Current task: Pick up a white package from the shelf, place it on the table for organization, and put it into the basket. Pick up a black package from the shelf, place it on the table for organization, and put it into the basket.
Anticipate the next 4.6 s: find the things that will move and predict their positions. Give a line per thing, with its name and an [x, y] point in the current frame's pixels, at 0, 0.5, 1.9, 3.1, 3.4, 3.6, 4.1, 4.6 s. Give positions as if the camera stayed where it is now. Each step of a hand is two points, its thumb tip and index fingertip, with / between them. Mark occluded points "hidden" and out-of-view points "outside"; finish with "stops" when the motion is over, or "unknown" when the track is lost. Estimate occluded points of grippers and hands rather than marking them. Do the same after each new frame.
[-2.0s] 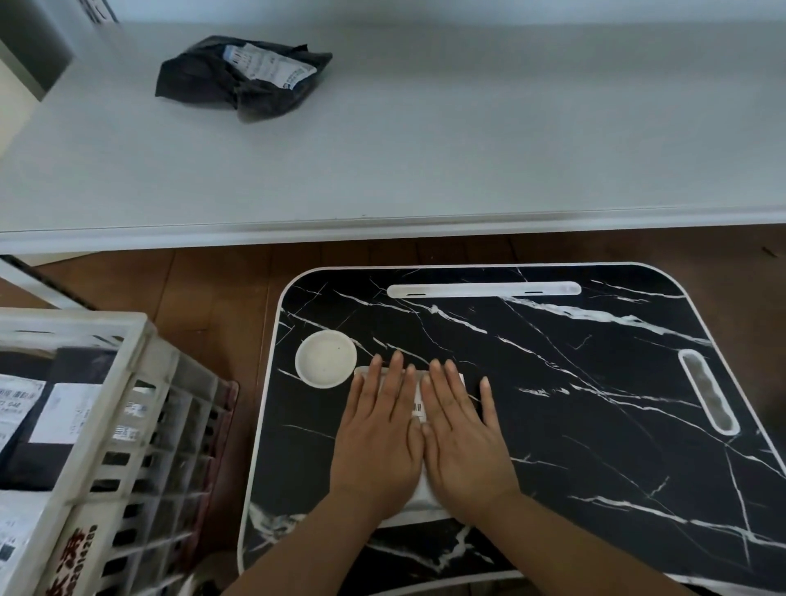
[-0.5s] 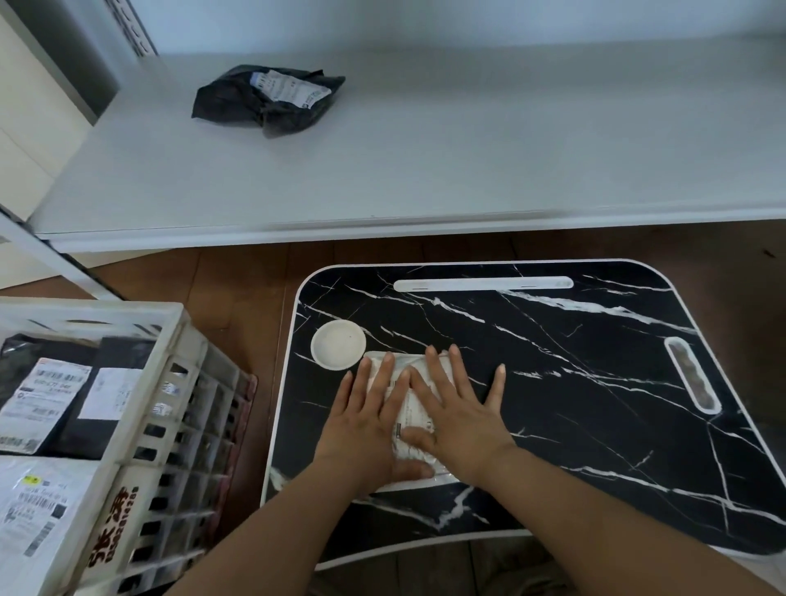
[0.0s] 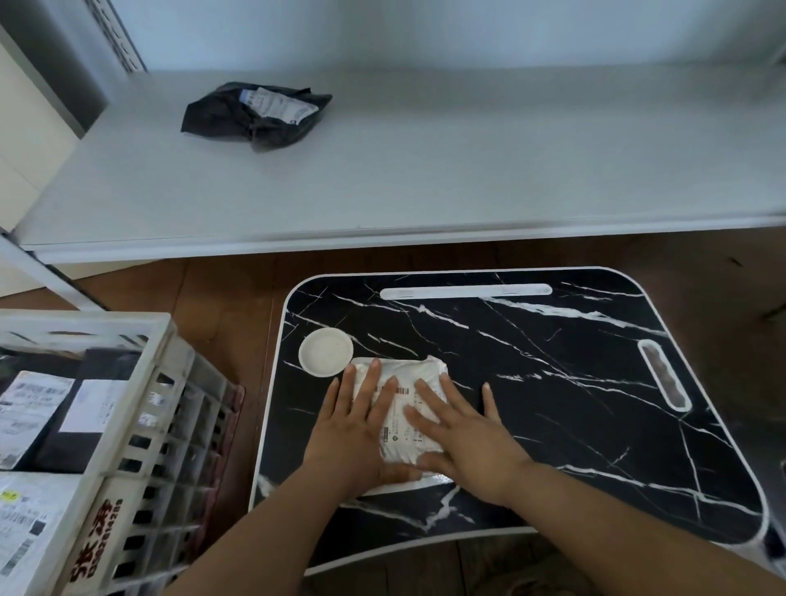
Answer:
white package with label: [400, 424] [399, 421] [76, 351] [98, 400] stops
black package with blue-and-white label: [257, 116] [257, 116] [257, 116] [257, 116] [257, 116] [257, 116] [254, 112] [325, 202]
left hand: [423, 469]/[392, 374] [409, 441]/[352, 366] [1, 376]/[6, 360] [99, 366]/[99, 357] [177, 244]/[184, 248] [239, 198]/[241, 188] [282, 154]/[273, 147] [312, 237]/[288, 257]
right hand: [410, 463]/[398, 400] [419, 453]/[409, 405] [30, 348]/[74, 307] [116, 398]/[126, 340] [261, 264]/[260, 210] [337, 229]/[348, 186] [345, 218]/[360, 208] [402, 198]/[417, 212]

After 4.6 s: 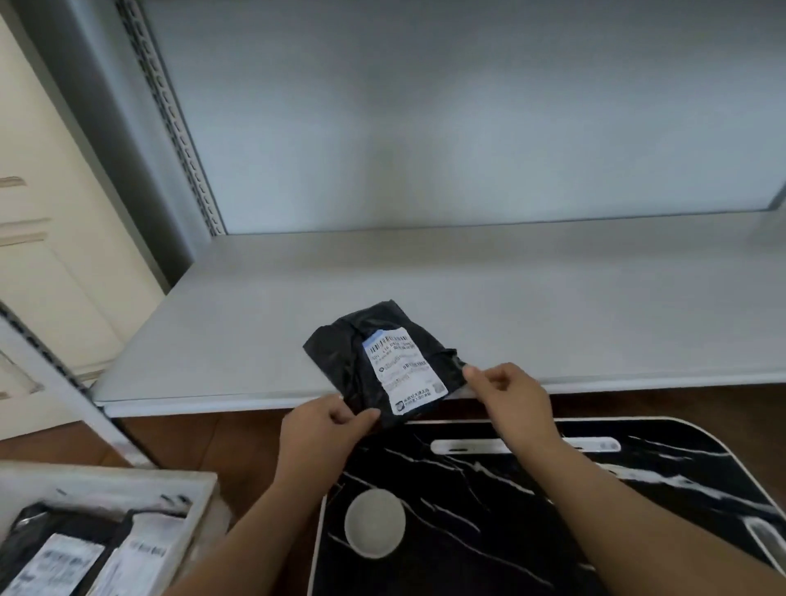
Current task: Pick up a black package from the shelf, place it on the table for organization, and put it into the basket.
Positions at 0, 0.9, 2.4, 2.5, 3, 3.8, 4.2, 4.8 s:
black package with blue-and-white label: [386, 365] outside outside outside outside stops
left hand: [377, 409]/[353, 433] outside [440, 508]/[428, 515] [455, 508]/[433, 485] [490, 571]/[476, 519] [487, 571]/[475, 520] [486, 579]/[470, 524] [488, 579]/[470, 528]
right hand: [464, 366]/[476, 375] outside [575, 500]/[576, 513] [535, 510]/[531, 484] [500, 561]/[497, 515] [498, 564]/[495, 506] [478, 523]/[464, 479] outside/[518, 554]

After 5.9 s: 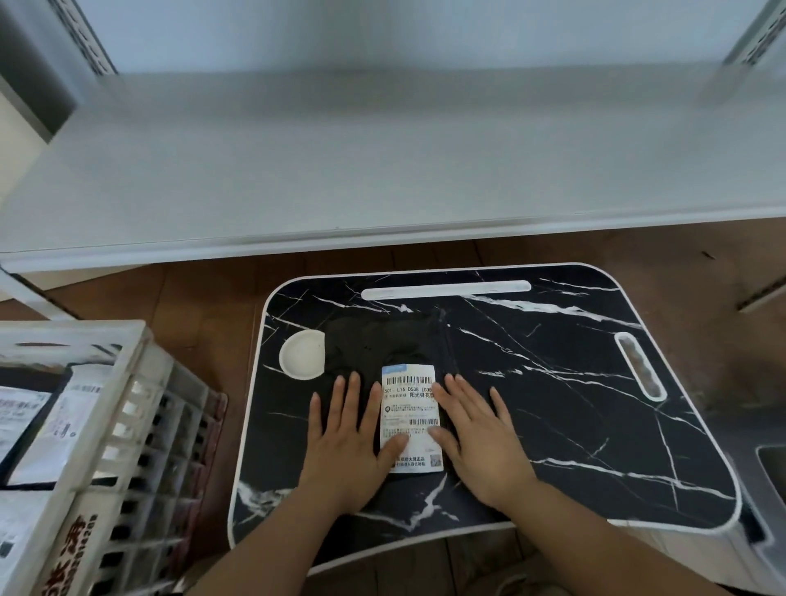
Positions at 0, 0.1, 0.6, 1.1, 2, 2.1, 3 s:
black package with blue-and-white label: [395, 396] [395, 396] [382, 388] [287, 297] outside outside outside
left hand: [407, 431]/[374, 378] [399, 421]/[361, 366] [379, 406]/[365, 385] [229, 308]/[209, 293] outside outside outside
right hand: [428, 423]/[437, 374] [429, 404]/[458, 368] [411, 400]/[428, 389] [288, 263]/[299, 264] outside outside outside

